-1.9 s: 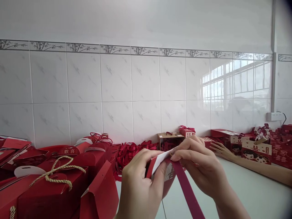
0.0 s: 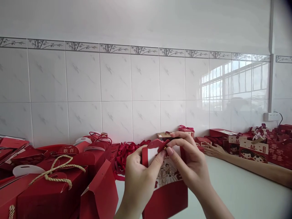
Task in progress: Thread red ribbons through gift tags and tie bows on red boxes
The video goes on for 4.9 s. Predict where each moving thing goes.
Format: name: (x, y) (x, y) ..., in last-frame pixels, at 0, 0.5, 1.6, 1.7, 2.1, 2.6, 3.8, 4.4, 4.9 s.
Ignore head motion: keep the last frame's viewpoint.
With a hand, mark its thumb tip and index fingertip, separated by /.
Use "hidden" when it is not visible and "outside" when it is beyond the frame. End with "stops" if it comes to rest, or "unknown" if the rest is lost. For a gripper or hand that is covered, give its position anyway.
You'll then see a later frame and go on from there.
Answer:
red gift box with wedding couple print: (166, 186) (172, 184) (163, 203) (163, 203) (170, 190) (175, 182) (169, 180) (178, 173) (178, 164)
red ribbon strap: (163, 146) (151, 143) (151, 207) (150, 208) (142, 198) (149, 142) (154, 165) (157, 188) (152, 182)
left hand: (167, 149)/(164, 150) (169, 161)/(170, 153) (165, 180)/(165, 185) (163, 179)/(163, 184) (157, 161)/(156, 168) (143, 146)/(139, 135) (162, 163)/(164, 163) (163, 189)/(168, 179) (163, 174)/(170, 176)
right hand: (169, 149)/(168, 150) (172, 154)/(182, 153) (166, 200)/(173, 195) (165, 198)/(173, 193) (166, 176)/(176, 174) (165, 152)/(176, 154) (172, 177)/(179, 175) (174, 178)/(179, 178) (169, 180)/(173, 154)

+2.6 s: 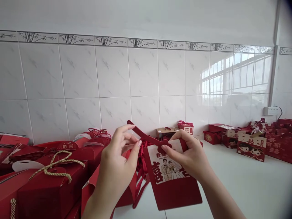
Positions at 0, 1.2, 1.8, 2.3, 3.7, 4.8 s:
red gift box with wedding couple print: (172, 175) (157, 175) (167, 169) (171, 159) (175, 165) (162, 184)
red ribbon strap: (146, 137) (150, 159) (153, 181) (148, 176) (148, 173) (147, 142)
left hand: (140, 141)/(136, 130) (158, 157)/(160, 156) (159, 182)/(164, 172) (160, 168)/(166, 169) (159, 175)/(167, 167) (154, 144)/(151, 138)
right hand: (163, 146)/(174, 148) (169, 170)/(175, 169) (170, 171)/(174, 172) (165, 173)/(169, 148) (168, 170)/(170, 167) (153, 152)/(153, 147)

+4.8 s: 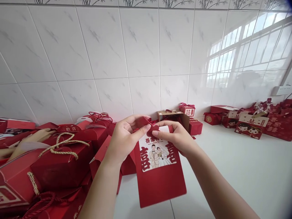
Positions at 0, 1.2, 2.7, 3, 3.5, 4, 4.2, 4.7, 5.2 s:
red gift box with wedding couple print: (160, 165) (161, 159) (213, 107) (218, 120) stops
red ribbon strap: (145, 123) (156, 119) (211, 89) hidden hidden hidden hidden hidden hidden
plain red gift box: (129, 163) (129, 163) (129, 163) (129, 163) (135, 149) (166, 134) (168, 133) (138, 130) (139, 138)
left hand: (153, 124)/(150, 119) (159, 123)/(156, 115) (140, 118)/(127, 104) (143, 121)/(138, 118) (133, 138)/(128, 127) (158, 125)/(149, 109) (157, 120)/(156, 122) (126, 111)/(124, 107) (123, 108)/(121, 106)
right hand: (151, 132)/(152, 127) (153, 137)/(157, 132) (212, 109)/(223, 98) (189, 115)/(193, 104) (177, 136)/(175, 136) (168, 122)/(172, 100) (168, 120)/(174, 96) (180, 127)/(180, 124) (175, 137)/(177, 133)

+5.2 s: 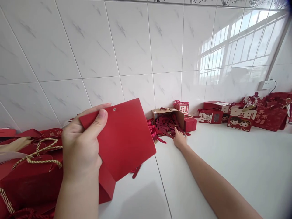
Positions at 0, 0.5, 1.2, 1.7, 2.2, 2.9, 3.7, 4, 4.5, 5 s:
plain red gift box: (124, 140) (118, 141) (119, 143) (137, 179) (142, 178) (146, 201) (152, 200) (153, 199) (161, 202) (132, 167)
red ribbon strap: hidden (169, 139) (171, 141) (162, 115) (162, 116) (172, 145) (175, 133) (175, 131) (180, 134) (164, 136)
left hand: (107, 106)/(105, 105) (106, 108)/(106, 106) (107, 109)/(107, 107) (146, 139)/(148, 117) (155, 137)/(157, 118) (156, 150)/(166, 120) (160, 150)/(173, 122) (159, 149)/(169, 121) (170, 150)/(167, 112) (129, 123)/(130, 120)
right hand: (170, 136)/(172, 131) (167, 139)/(168, 136) (163, 129)/(164, 130) (166, 109)/(164, 108) (162, 121)/(158, 110) (172, 144)/(172, 144) (173, 131)/(175, 130) (174, 130)/(177, 128) (180, 121)/(178, 116) (162, 135)/(161, 134)

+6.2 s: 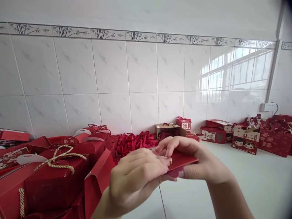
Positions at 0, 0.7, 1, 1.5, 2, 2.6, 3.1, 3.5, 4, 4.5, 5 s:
plain red gift box: (178, 161) (145, 151) (150, 148) (160, 149) (165, 153) (163, 160) (158, 159) (157, 158) (157, 162) (152, 163) (151, 164)
red ribbon strap: (175, 173) (160, 145) (172, 133) (192, 144) (197, 162) (187, 160) (183, 167) (192, 176) (199, 190) (189, 181) (185, 168)
left hand: (174, 171)/(174, 173) (142, 138)/(138, 136) (146, 139)/(141, 139) (164, 155)/(164, 157) (167, 165)/(165, 163) (166, 163)/(164, 163) (163, 161)/(158, 163) (171, 171)/(159, 159) (172, 178)/(159, 162) (164, 173)/(148, 162) (160, 169)/(144, 165)
right hand: (176, 177)/(170, 158) (173, 147)/(171, 147) (196, 128)/(190, 131) (215, 127)/(233, 125) (177, 149)/(180, 142) (170, 158)/(162, 160) (166, 166)/(161, 164) (172, 170)/(168, 170) (173, 182)/(171, 179) (168, 177)/(161, 178) (168, 170)/(178, 162)

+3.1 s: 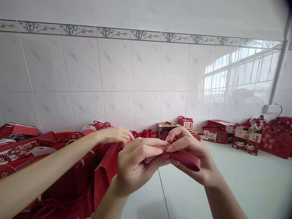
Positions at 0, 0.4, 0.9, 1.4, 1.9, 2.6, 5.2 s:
plain red gift box: (162, 155) (161, 154) (160, 158) (156, 159) (155, 160) (155, 163) (212, 135)
red ribbon strap: (188, 160) (196, 168) (202, 178) (194, 171) (190, 161) (169, 139) hidden
left hand: (169, 155)/(166, 155) (177, 164)/(167, 152) (177, 169)/(167, 154) (171, 165)/(158, 154) (166, 162)/(154, 156) (160, 143)/(149, 133) (136, 144)/(130, 136)
right hand: (172, 160)/(168, 157) (177, 163)/(174, 162) (178, 174)/(178, 168) (174, 169)/(169, 167) (173, 163)/(184, 155) (164, 149)/(168, 138) (164, 144)/(165, 142)

